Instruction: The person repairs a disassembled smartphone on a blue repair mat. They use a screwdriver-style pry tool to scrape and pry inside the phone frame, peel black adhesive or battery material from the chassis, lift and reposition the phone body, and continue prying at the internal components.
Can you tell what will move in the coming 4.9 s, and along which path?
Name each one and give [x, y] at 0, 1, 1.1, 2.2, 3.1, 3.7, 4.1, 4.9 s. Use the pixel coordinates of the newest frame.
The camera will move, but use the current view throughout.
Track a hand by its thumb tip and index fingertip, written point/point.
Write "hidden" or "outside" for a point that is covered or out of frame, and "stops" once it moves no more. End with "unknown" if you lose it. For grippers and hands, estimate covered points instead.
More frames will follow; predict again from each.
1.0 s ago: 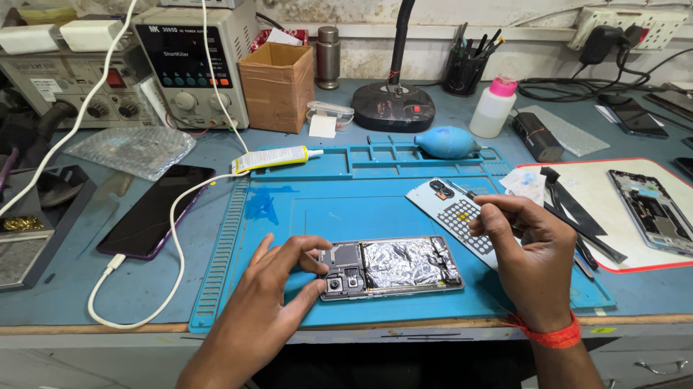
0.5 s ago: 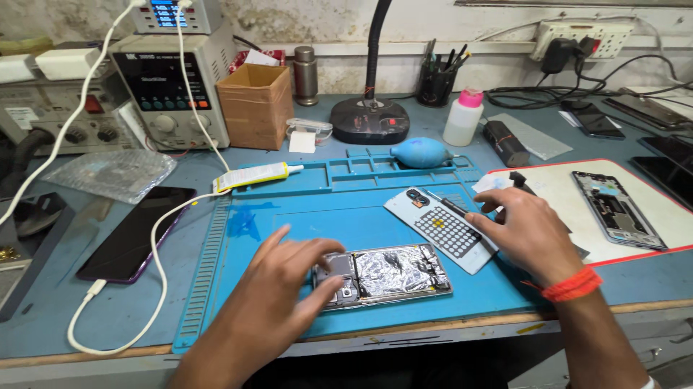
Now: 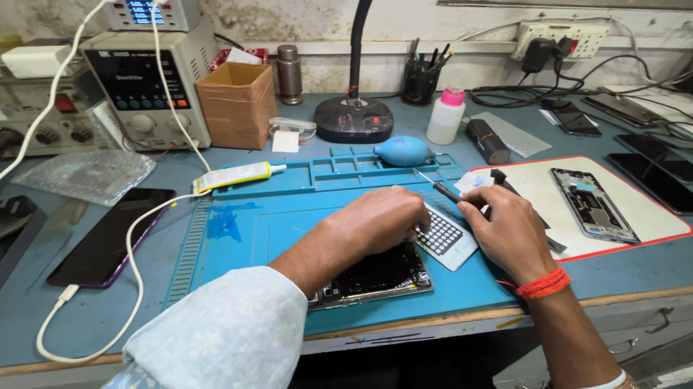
black precision screwdriver: [447, 192] [456, 186] [457, 186] [377, 210] [356, 217] [343, 227] [333, 225] [345, 221]
left hand: [410, 241]/[424, 231] [421, 238]/[418, 234] [424, 238]/[421, 231] [324, 273]/[311, 199] [317, 286]/[330, 227] [313, 296]/[325, 234] [325, 319]/[318, 241] [327, 312]/[317, 243]
right hand: [463, 205]/[466, 198] [470, 202]/[474, 195] [471, 201]/[475, 196] [387, 205]/[402, 160] [356, 221]/[350, 175] [343, 237]/[330, 201] [319, 237]/[314, 191] [328, 235]/[338, 201]

